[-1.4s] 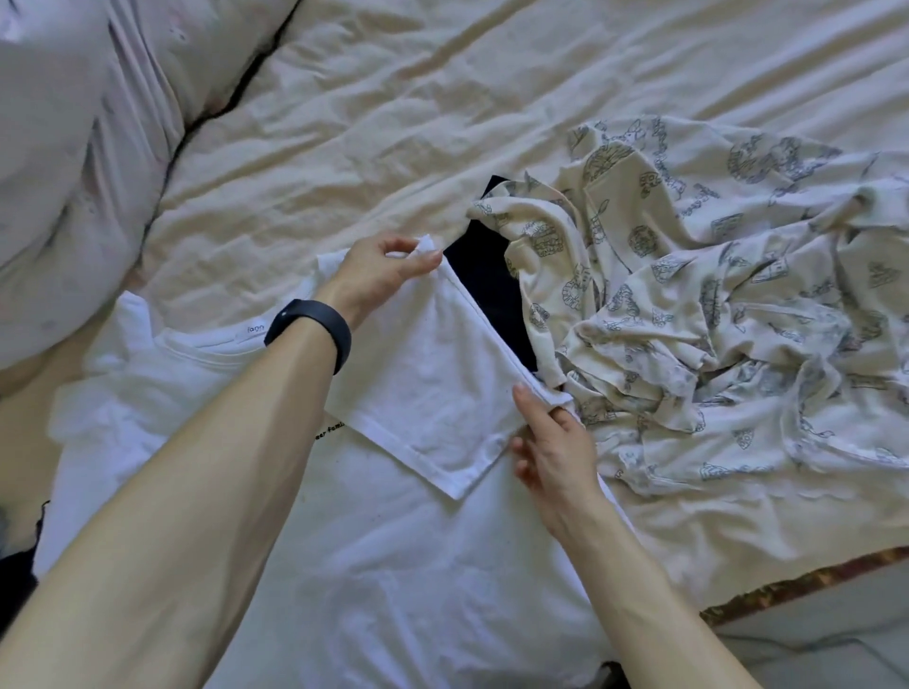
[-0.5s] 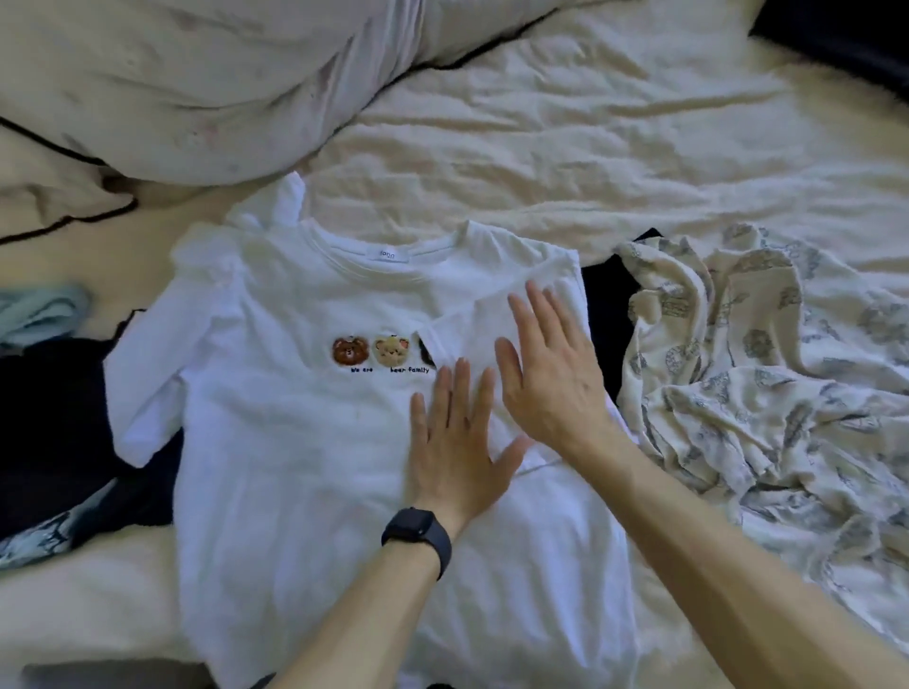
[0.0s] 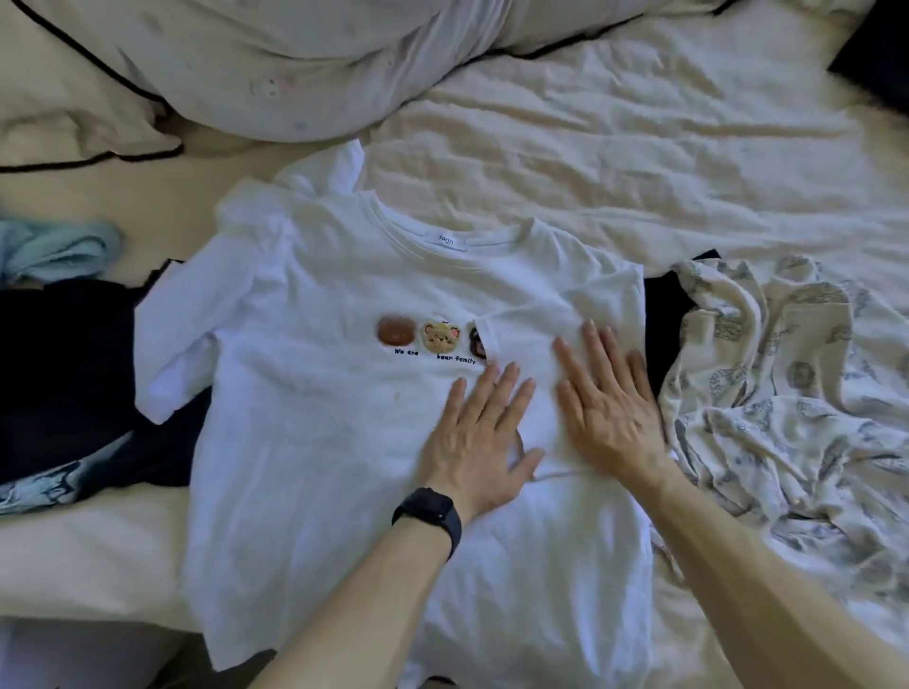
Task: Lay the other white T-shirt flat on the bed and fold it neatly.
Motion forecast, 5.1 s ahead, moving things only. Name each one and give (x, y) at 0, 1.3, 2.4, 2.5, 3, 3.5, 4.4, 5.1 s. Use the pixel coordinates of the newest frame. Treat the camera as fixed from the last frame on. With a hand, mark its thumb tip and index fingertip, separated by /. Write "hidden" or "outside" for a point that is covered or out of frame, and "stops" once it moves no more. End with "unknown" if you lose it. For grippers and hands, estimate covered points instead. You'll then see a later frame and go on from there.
white T-shirt with bear print: (419, 448) (213, 436) (338, 444) (346, 436) (335, 447) (339, 432) (407, 446) (430, 450)
left hand: (537, 446)/(521, 377) (124, 354)/(124, 335) (289, 475)/(328, 419) (248, 448)/(281, 381) (206, 404)/(202, 397) (215, 367)/(206, 394) (346, 380)/(353, 324) (245, 611)/(212, 598)
right hand: (558, 382)/(559, 336) (134, 286)/(130, 270) (454, 393)/(452, 353) (381, 329)/(411, 290) (264, 231)/(285, 244) (257, 231)/(274, 225) (338, 488)/(386, 426) (566, 675)/(608, 680)

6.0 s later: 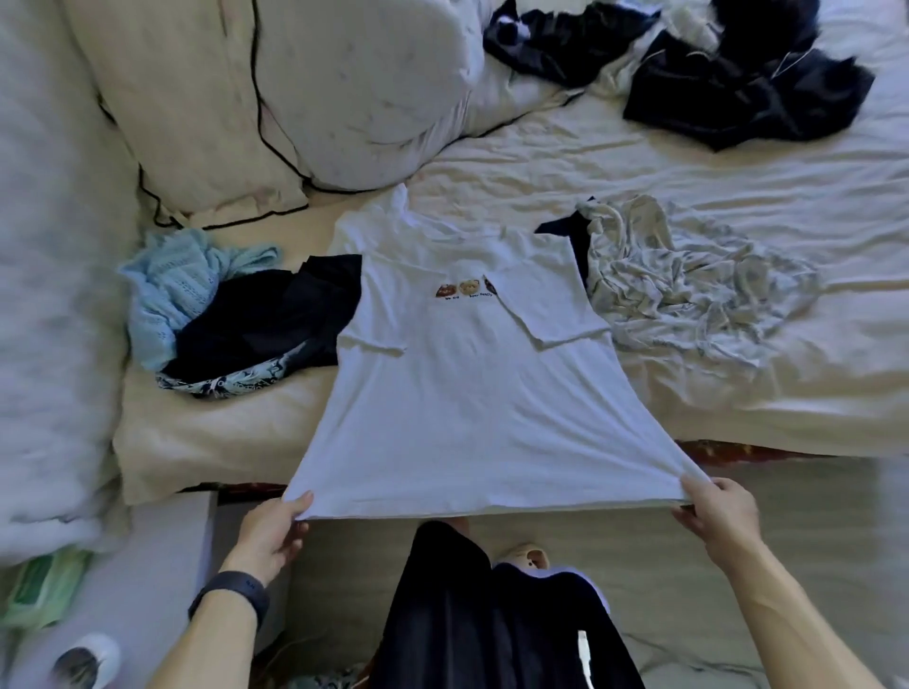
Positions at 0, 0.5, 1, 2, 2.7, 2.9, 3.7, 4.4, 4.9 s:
white T-shirt with bear print: (483, 369) (481, 384) (475, 326) (478, 316) (477, 321) (477, 321) (499, 303) (492, 299) (438, 311)
left hand: (311, 497)/(305, 503) (279, 478)/(280, 464) (326, 296)/(326, 303) (365, 261)/(343, 258) (456, 355)/(454, 329) (400, 360)/(385, 342) (595, 329)/(598, 335) (589, 310)/(593, 308) (445, 340)/(452, 333)
right hand: (684, 482)/(684, 490) (712, 491)/(708, 468) (623, 274)/(626, 282) (595, 246)/(615, 253) (489, 357)/(494, 332) (610, 350)/(629, 332) (654, 377)/(641, 357) (571, 260)/(575, 263) (490, 250)/(490, 250)

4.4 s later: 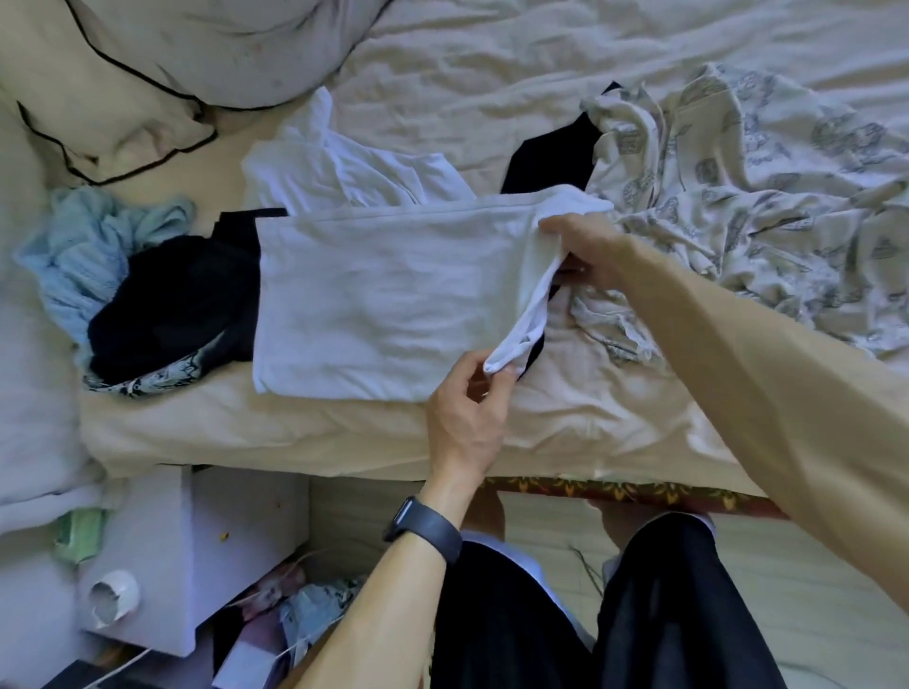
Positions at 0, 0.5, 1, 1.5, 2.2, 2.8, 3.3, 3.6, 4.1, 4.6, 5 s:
white T-shirt with bear print: (412, 298) (359, 303) (334, 319) (320, 314) (319, 285) (349, 307) (337, 302) (327, 298) (331, 292) (339, 300) (342, 298)
left hand: (508, 364)/(515, 361) (340, 366)/(341, 364) (266, 388)/(272, 389) (257, 374)/(263, 391) (258, 380)/(257, 395) (257, 250)/(258, 262) (275, 231)/(271, 238) (280, 311)/(253, 297) (266, 366)/(261, 365) (263, 384)/(262, 391) (271, 383)/(277, 383)
right hand: (539, 230)/(544, 236) (412, 220)/(409, 221) (289, 255)/(302, 257) (272, 253)/(267, 256) (308, 318)/(314, 308) (362, 307)/(400, 292) (367, 363)/(377, 369) (328, 372)/(380, 350) (387, 401)/(383, 395) (396, 399)/(397, 395) (371, 375)/(387, 382)

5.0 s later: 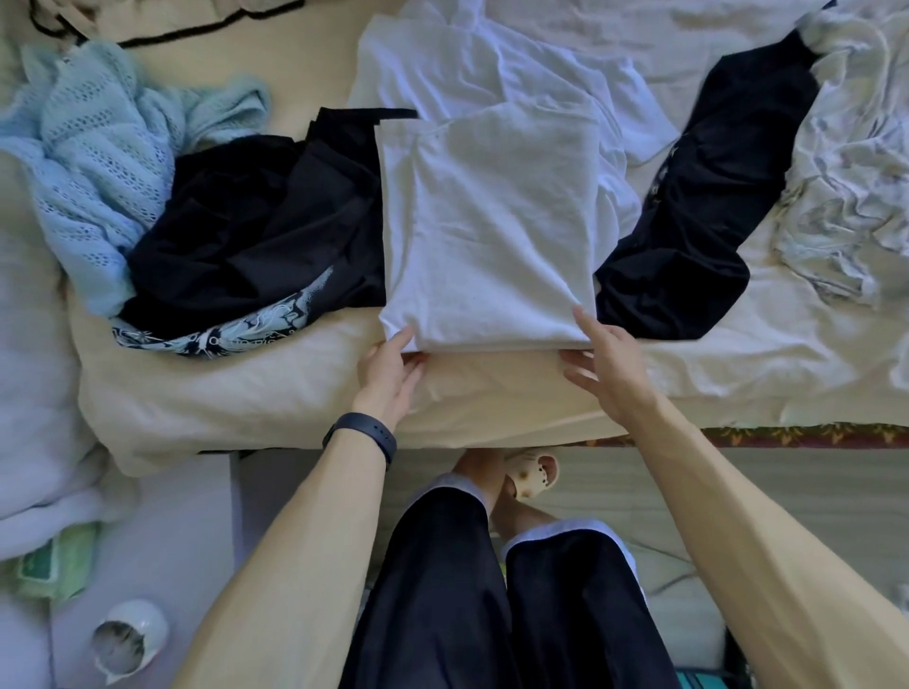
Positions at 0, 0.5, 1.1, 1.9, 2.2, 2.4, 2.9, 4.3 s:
white T-shirt with bear print: (490, 230) (492, 272) (503, 384) (501, 311) (507, 305) (501, 307) (509, 314) (502, 323)
left hand: (415, 332)/(410, 334) (401, 381)/(389, 377) (385, 476)/(378, 442) (398, 251)/(405, 261) (457, 292)/(403, 261) (550, 295)/(528, 255) (563, 277)/(549, 264) (433, 304)/(408, 313)
right hand: (572, 316)/(568, 328) (600, 363)/(590, 372) (627, 471)/(630, 454) (603, 258)/(599, 280) (578, 304)/(589, 310) (563, 352)/(564, 327) (582, 367)/(589, 362) (591, 355)/(591, 376)

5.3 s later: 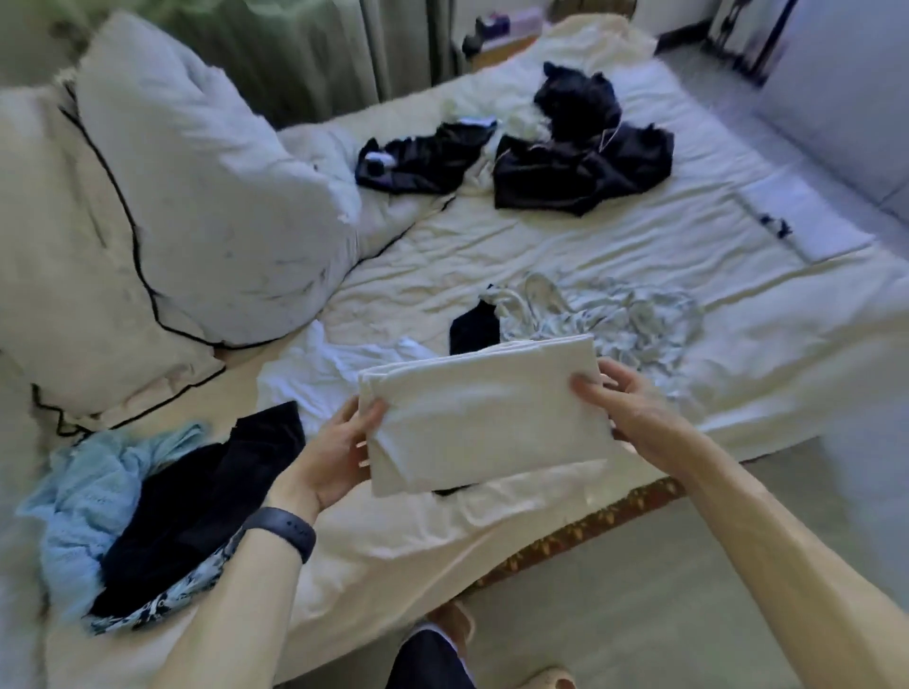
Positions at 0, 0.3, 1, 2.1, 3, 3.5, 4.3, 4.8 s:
white T-shirt with bear print: (486, 415) (764, 250) outside (861, 163) (805, 216) (799, 206) stops
left hand: (386, 403)/(391, 393) (646, 179)/(617, 181) outside (860, 90)/(849, 97) (796, 162)/(785, 165) (824, 197)/(817, 183) (811, 208)/(810, 192) (803, 219)/(797, 199)
right hand: (569, 377)/(562, 368) outside outside outside (846, 238)/(849, 245) (825, 214)/(833, 208) (804, 225)/(815, 221) (874, 208)/(855, 203)

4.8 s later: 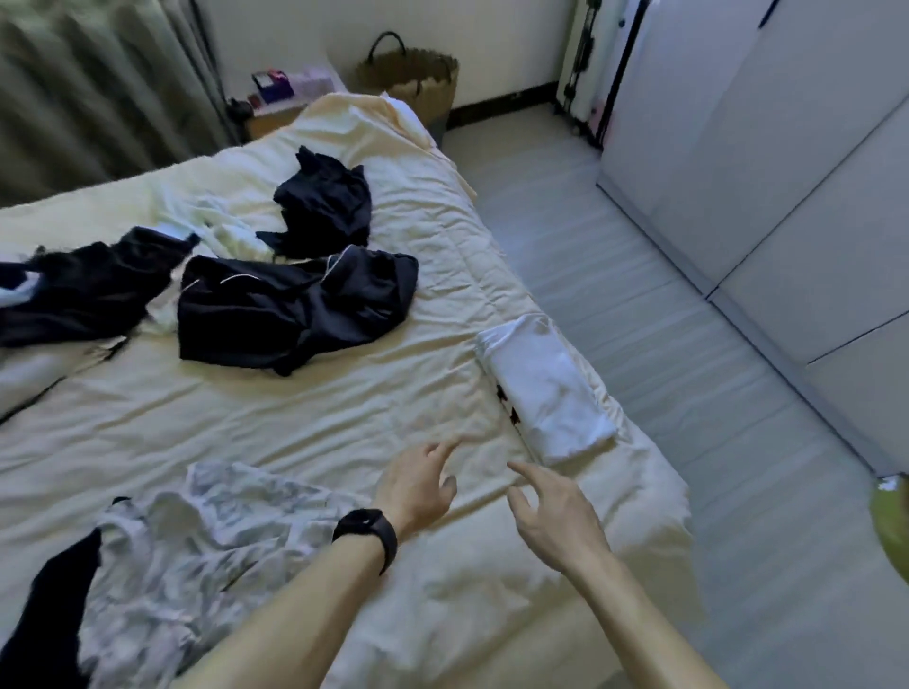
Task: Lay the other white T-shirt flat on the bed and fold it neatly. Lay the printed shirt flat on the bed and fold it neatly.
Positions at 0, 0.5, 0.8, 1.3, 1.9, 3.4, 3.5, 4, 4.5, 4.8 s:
cream shirt with grey print: (213, 568) (213, 568) (213, 568) (213, 568) (213, 568) hidden hidden hidden outside outside
left hand: (453, 474)/(459, 431) outside unknown
right hand: (514, 487)/(510, 459) outside outside outside outside unknown

